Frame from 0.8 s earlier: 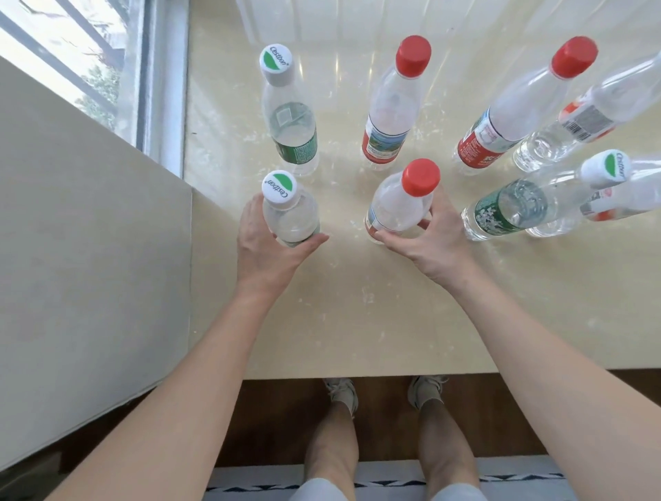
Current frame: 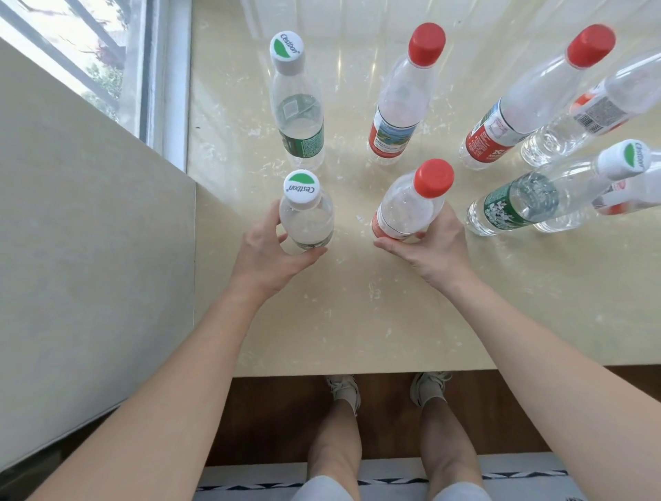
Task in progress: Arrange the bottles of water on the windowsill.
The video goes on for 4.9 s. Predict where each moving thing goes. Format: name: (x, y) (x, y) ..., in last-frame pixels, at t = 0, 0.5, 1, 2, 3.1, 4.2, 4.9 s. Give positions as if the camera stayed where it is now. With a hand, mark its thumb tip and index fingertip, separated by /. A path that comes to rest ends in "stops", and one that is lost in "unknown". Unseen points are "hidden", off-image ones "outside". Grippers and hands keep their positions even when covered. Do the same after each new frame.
clear water bottle with red cap and red label: (408, 207) (408, 207) (409, 207) (404, 222) stops
clear water bottle with red cap and red label: (403, 103) (403, 103) (403, 103) (403, 103) (406, 85) (392, 98) (391, 102)
left hand: (324, 250)/(302, 211) (325, 253)/(300, 212) (327, 259)/(304, 220) (265, 135)/(226, 80) (304, 94)/(301, 53) (326, 103)/(306, 64) (320, 124)/(299, 71)
right hand: (374, 241)/(405, 201) (374, 242)/(404, 205) (370, 242)/(407, 207) (435, 100)/(474, 32) (392, 89)/(410, 46) (376, 110)/(389, 67) (383, 126)/(389, 47)

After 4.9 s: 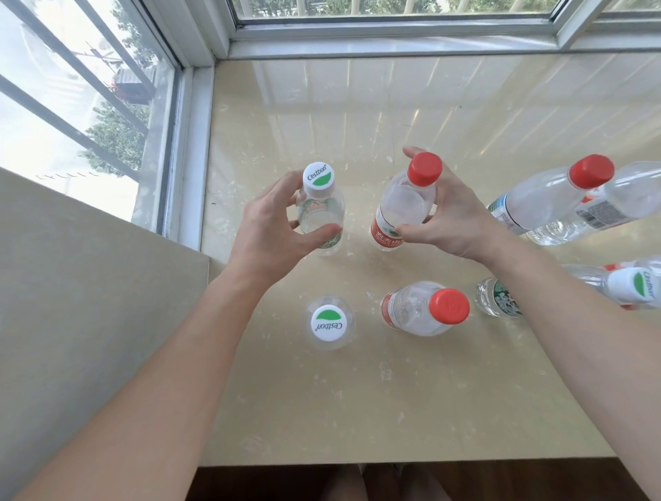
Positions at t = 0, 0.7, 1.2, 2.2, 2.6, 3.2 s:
clear water bottle with red cap and red label: (539, 200) (539, 200) (539, 200) (553, 200) (547, 204) (548, 204)
left hand: (337, 228)/(317, 179) (321, 247)/(283, 158) outside/(644, 135) (580, 217)/(567, 169) (573, 223)/(562, 174) (570, 225)/(566, 173)
right hand: (396, 230)/(400, 155) (503, 240)/(517, 143) outside (631, 219)/(621, 171) (621, 223)/(612, 173) (639, 219)/(621, 173)

